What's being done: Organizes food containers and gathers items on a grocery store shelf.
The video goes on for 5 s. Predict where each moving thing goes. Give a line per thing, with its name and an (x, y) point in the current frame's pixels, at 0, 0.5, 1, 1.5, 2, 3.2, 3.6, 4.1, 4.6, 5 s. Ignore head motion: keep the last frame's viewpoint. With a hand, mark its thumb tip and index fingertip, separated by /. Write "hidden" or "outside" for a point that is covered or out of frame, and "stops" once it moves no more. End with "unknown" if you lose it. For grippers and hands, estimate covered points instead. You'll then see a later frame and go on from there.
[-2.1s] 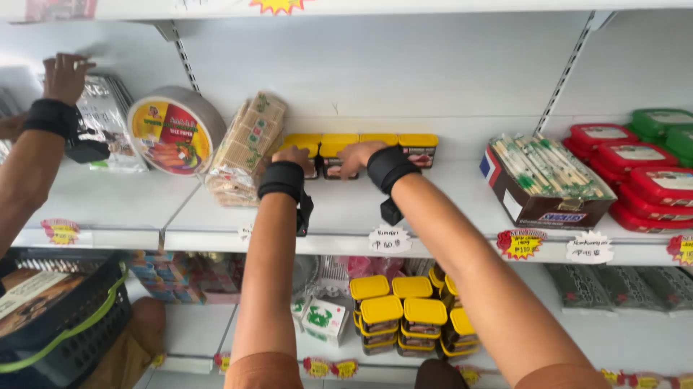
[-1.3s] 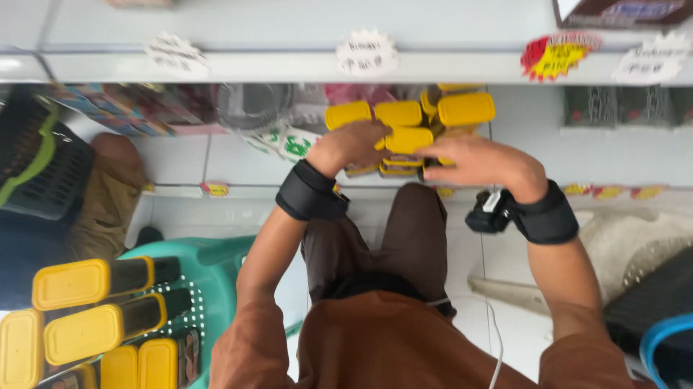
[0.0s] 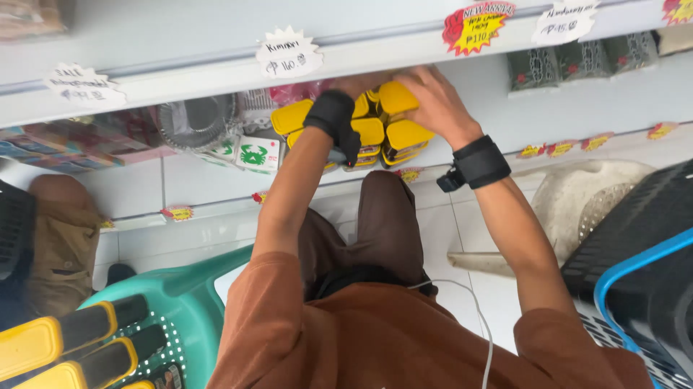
yellow-lidded luncheon meat can: hidden (362, 140) outside outside outside outside outside outside outside outside
yellow-lidded luncheon meat can: (398, 99) (423, 162) outside outside outside outside outside outside outside outside
left hand: (396, 72)/(391, 44) (364, 159)/(348, 109) outside outside outside outside outside outside outside outside
right hand: (398, 116)/(395, 78) (435, 180)/(415, 132) outside outside outside outside outside outside outside outside

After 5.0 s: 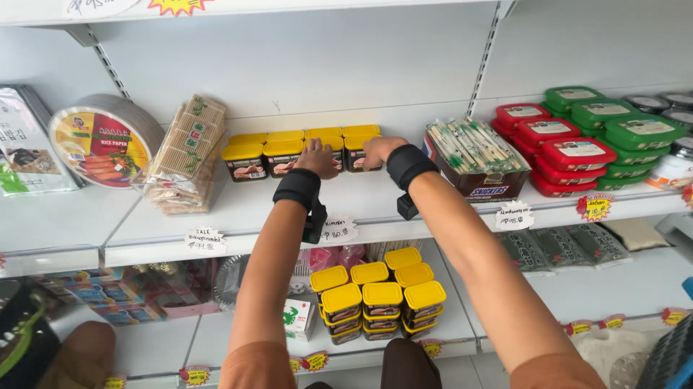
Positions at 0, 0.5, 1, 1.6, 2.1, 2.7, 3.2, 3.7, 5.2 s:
yellow-lidded luncheon meat can: (328, 152) (311, 154) stops
yellow-lidded luncheon meat can: (363, 152) (348, 150) stops
yellow-lidded luncheon meat can: (341, 301) (341, 301) (341, 303) (339, 299) (320, 296) (258, 203) (256, 193) (246, 183) (244, 165)
yellow-lidded luncheon meat can: (382, 298) (382, 298) (370, 295) (371, 293) (372, 283) (319, 189) (305, 189) (294, 176) (284, 163)
left hand: (336, 167)/(325, 149) (359, 246)/(361, 216) (344, 324)/(342, 300) (331, 314)/(340, 288) (316, 323)/(320, 291) (252, 212)/(250, 192) (262, 213)/(265, 186) (262, 189)/(258, 169) (256, 178)/(250, 157)
right hand: (361, 171)/(373, 157) (369, 261)/(350, 229) (375, 313)/(370, 294) (376, 306)/(373, 290) (383, 304)/(378, 280) (320, 191)/(327, 189) (314, 191)/(302, 176) (305, 173)/(289, 164) (287, 180)/(280, 161)

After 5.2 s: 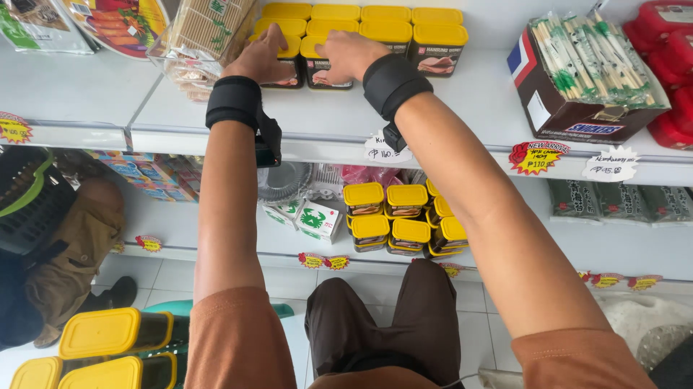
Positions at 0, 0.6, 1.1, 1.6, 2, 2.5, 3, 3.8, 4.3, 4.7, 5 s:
yellow-lidded luncheon meat can: (364, 199) (364, 199) (364, 199) (364, 199) (361, 211) (358, 204) (355, 230) (378, 95) (371, 81) (370, 70) (371, 64)
yellow-lidded luncheon meat can: (407, 200) (407, 200) (407, 200) (407, 200) (407, 200) (398, 208) (414, 226) (442, 108) (442, 93) (434, 78) (433, 70)
left hand: (288, 71)/(281, 41) (292, 76)/(284, 44) (272, 54)/(271, 32) unknown
right hand: (325, 80)/(319, 51) (330, 80)/(321, 50) (342, 76)/(338, 47) unknown

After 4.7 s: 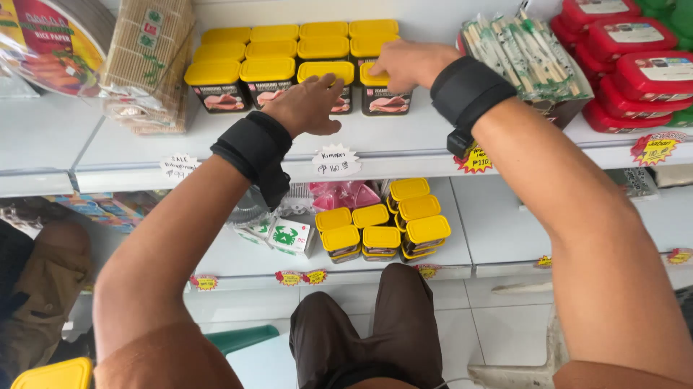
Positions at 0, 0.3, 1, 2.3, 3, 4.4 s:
yellow-lidded luncheon meat can: (386, 89) (383, 81) (381, 82) (383, 81) (378, 76) (378, 76)
left hand: (336, 125)/(339, 86) (335, 108)/(334, 85) (339, 102)/(339, 79) (340, 91)/(338, 73) (379, 109)/(373, 84) (416, 223)/(426, 212)
right hand: (399, 83)/(370, 75) (391, 82)/(368, 69) (384, 85)/(363, 72) (384, 92)/(373, 63) (374, 89)/(359, 50) (431, 252)/(434, 227)

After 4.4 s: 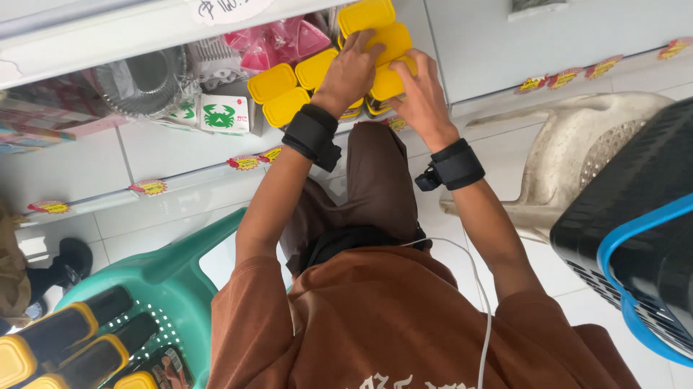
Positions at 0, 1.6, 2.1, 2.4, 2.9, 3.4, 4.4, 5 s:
yellow-lidded luncheon meat can: (388, 43) (203, 90) outside outside outside outside outside outside
yellow-lidded luncheon meat can: (392, 81) (395, 88) outside outside outside outside stops
left hand: (370, 64)/(382, 45) (235, 141)/(176, 53) unknown
right hand: (392, 100)/(392, 67) (404, 95)/(431, 33) unknown

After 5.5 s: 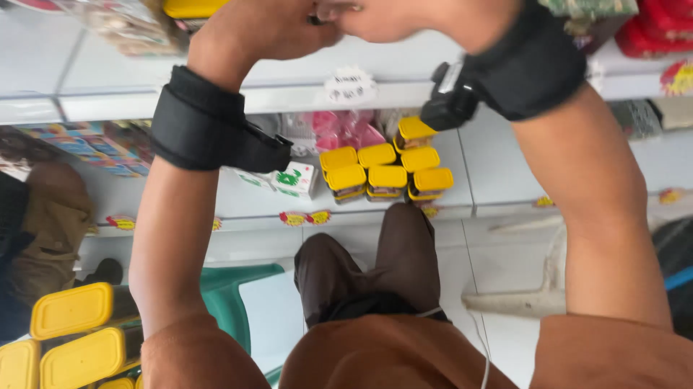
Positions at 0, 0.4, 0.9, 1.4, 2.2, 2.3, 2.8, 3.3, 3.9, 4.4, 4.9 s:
yellow-lidded luncheon meat can: (387, 180) (387, 180) (392, 180) (391, 178) (392, 172) (395, 174) outside (349, 12) (346, 17) (343, 11) (342, 11)
yellow-lidded luncheon meat can: (416, 131) (416, 131) (413, 131) (417, 133) (429, 158) (430, 158) outside (412, 9) (407, 14) stops
left hand: (352, 47)/(357, 22) (399, 171)/(404, 151) (394, 184)/(399, 165) (393, 188)/(399, 165) (397, 187)/(399, 153) (397, 191)/(403, 151) (367, 35)/outside (352, 19)/outside (350, 24)/outside (351, 27)/outside (346, 17)/outside
right hand: (336, 25)/(317, 24) (416, 163)/(406, 147) (413, 144)/(407, 115) (426, 140)/(412, 116) (433, 172)/(421, 142) (435, 174)/(423, 140) (448, 30)/outside (406, 28)/outside (411, 4)/outside outside (401, 6)/outside

